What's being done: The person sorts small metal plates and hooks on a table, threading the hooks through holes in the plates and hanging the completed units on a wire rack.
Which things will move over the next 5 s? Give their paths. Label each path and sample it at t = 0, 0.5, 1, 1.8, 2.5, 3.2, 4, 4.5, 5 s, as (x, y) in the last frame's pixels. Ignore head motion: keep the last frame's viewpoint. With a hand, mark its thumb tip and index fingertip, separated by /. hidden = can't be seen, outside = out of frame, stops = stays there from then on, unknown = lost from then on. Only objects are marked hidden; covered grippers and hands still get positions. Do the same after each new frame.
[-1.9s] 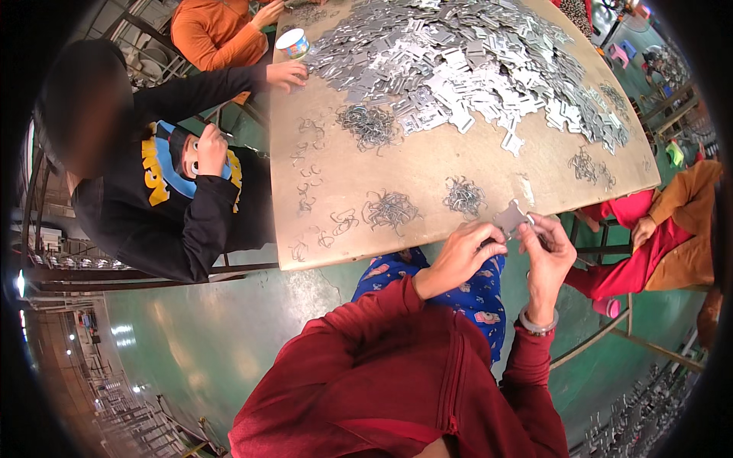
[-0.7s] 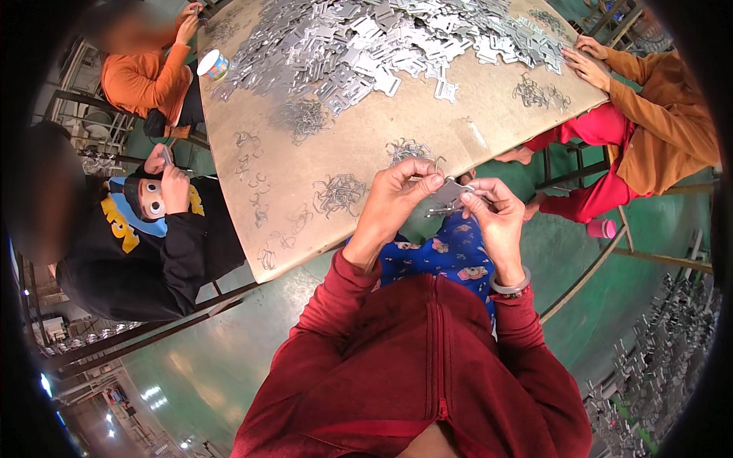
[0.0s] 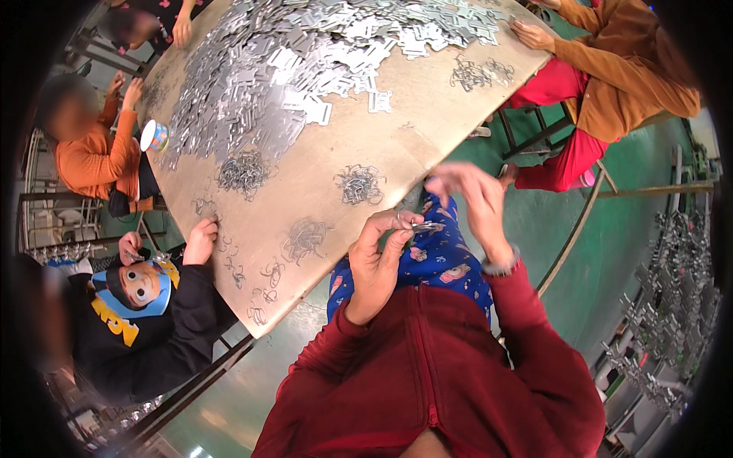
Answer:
chain of metal plates and hooks: (424, 227) (419, 244) (419, 231) (398, 230) (410, 230) (406, 230) (412, 248) (418, 237) (419, 211)
notched silver metal plate: (379, 102) (377, 94) (412, 164) (406, 203) (406, 217) (408, 214) hidden hidden hidden
notched silver metal plate: hidden hidden hidden hidden hidden hidden hidden (404, 96) (414, 177)
left hand: (405, 230)/(404, 224) (405, 252)/(403, 249) (414, 228)/(413, 224) (401, 233)/(393, 219) (281, 182)/(281, 178) (396, 201)/(400, 197) (406, 251)/(405, 250) (413, 242)/(412, 241) (415, 218)/(414, 213)
right hand: (458, 175)/(438, 171) (375, 105)/(384, 88) (425, 174)/(420, 149) (419, 208)/(416, 185) (421, 222)/(416, 202) (424, 215)/(423, 203) (352, 77)/(355, 47) (405, 103)/(405, 96) (419, 184)/(419, 168)

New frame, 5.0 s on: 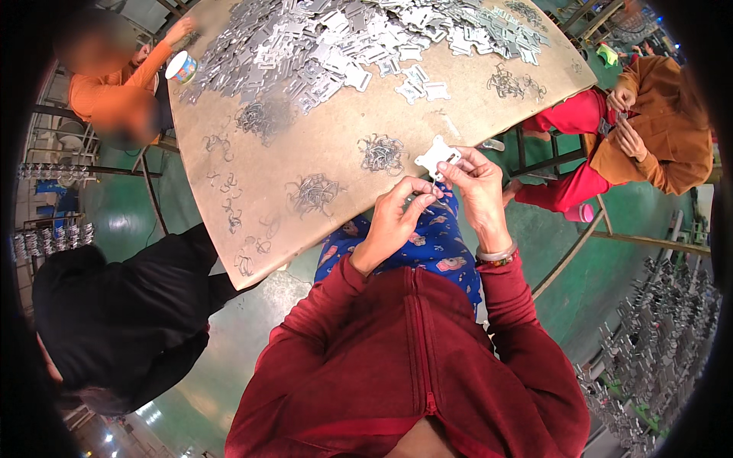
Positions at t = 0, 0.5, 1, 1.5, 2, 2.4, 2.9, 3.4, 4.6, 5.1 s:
chain of metal plates and hooks: (435, 190) (425, 201) (408, 206) (415, 217) (409, 217) (414, 217) (431, 215) (434, 216) (412, 199) (404, 211)
notched silver metal plate: (438, 157) (438, 181) (424, 187) (428, 198) (420, 202) (419, 205) hidden hidden hidden hidden
notched silver metal plate: (435, 90) (435, 90) (435, 90) (435, 90) (435, 90) (435, 90) (435, 90) (443, 109) (413, 177) (417, 197)
left hand: (430, 195)/(430, 191) (434, 215)/(428, 208) (294, 117)/(289, 115) (285, 126)/(286, 124) (399, 186)/(406, 182) (407, 184)/(412, 178) (421, 216)/(424, 213) (421, 211)/(424, 207) (417, 208)/(412, 201) (282, 131)/(283, 127)
right hand: (442, 164)/(443, 150) (442, 191)/(448, 176) (434, 193)/(440, 180) (434, 206)/(439, 193) (426, 208)/(430, 197) (427, 210)/(430, 200) (441, 99)/(437, 87) (446, 104)/(453, 101) (431, 176)/(444, 166) (435, 199)/(449, 188)

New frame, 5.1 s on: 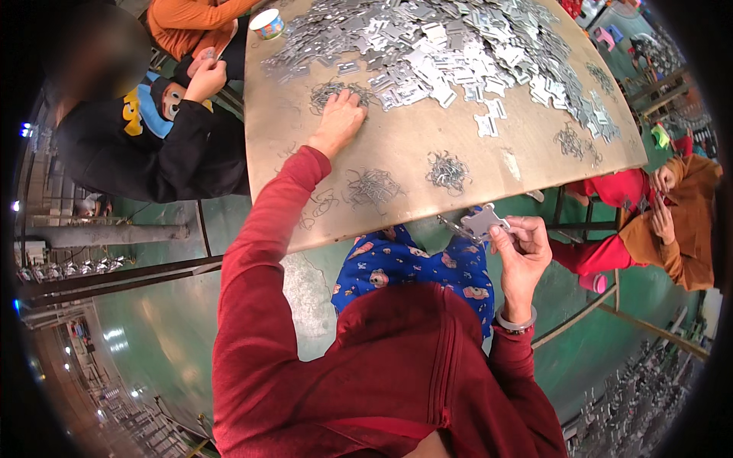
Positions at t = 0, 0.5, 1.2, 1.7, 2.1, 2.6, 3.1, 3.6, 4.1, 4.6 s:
chain of metal plates and hooks: (463, 230) (462, 251) (452, 230) (451, 236) (462, 234) (477, 234) (498, 246) (494, 233) (490, 221) (482, 213)
notched silver metal plate: (482, 221) (481, 239) (469, 221) (469, 223) (486, 227) (497, 226) hidden hidden hidden hidden
notched silver metal plate: (486, 126) (486, 126) (486, 126) (486, 126) (486, 126) (486, 126) (486, 126) (482, 128) (503, 180) (498, 171)
left hand: (358, 117)/(359, 114) (348, 97)/(348, 93) (362, 116)/(361, 115) (395, 100)/(397, 93) (478, 205)/(478, 203) (491, 204)/(493, 204) (493, 249)/(494, 247) (491, 246)/(493, 239) (485, 227)/(486, 220) (480, 208)/(481, 203)
right hand: (494, 228)/(508, 222) (493, 239)/(509, 233) (473, 229)/(483, 220) (472, 228)/(480, 219) (482, 227)/(486, 220) (493, 227)/(495, 220) (516, 186)/(515, 178) (496, 148)/(481, 121) (508, 186)/(508, 160) (499, 181)/(508, 163)

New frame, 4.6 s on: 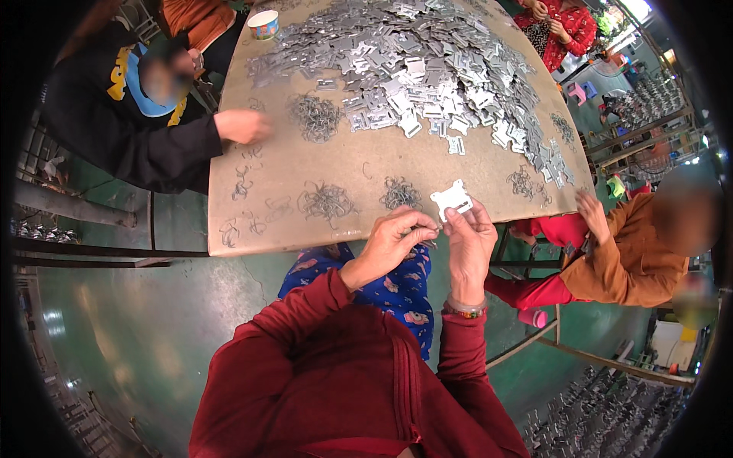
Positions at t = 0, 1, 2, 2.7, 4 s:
chain of metal plates and hooks: (431, 238) (429, 254) (422, 237) (415, 246) (482, 237)
notched silver metal plate: (451, 199) (445, 224) (434, 225) (441, 227) (506, 243)
left hand: (429, 233)/(430, 229) (421, 254)/(422, 249) (416, 237)/(416, 227) (305, 113)/(306, 110) (487, 241)/(492, 237)
right hand: (451, 210)/(461, 194) (439, 236)/(450, 217) (441, 230)/(451, 222) (434, 234)/(441, 228) (479, 244)/(499, 228)

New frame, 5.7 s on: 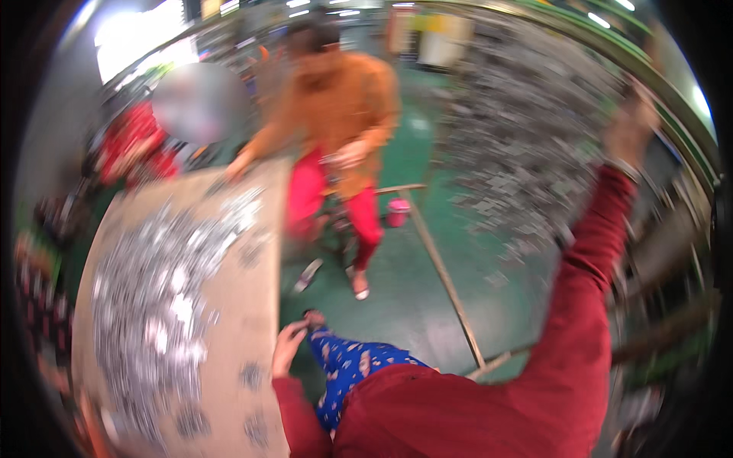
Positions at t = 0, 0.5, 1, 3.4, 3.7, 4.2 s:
left hand: (304, 333)/(305, 324) (318, 326)/(317, 316) (315, 313)/(317, 308) (299, 416)/(286, 385) (316, 412)/(302, 378) (312, 414)/(294, 382)

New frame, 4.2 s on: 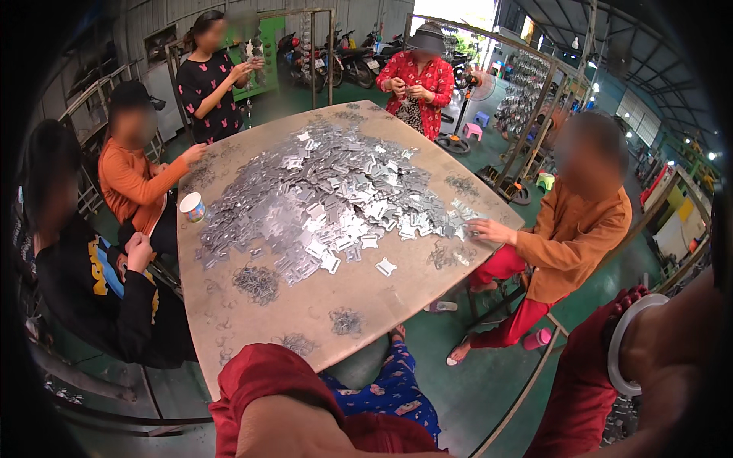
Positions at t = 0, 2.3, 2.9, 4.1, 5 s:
left hand: (436, 416)/(465, 390) (130, 302)/(126, 283) (140, 267)/(136, 247) (260, 284)/(258, 270) (227, 290)/(229, 281)

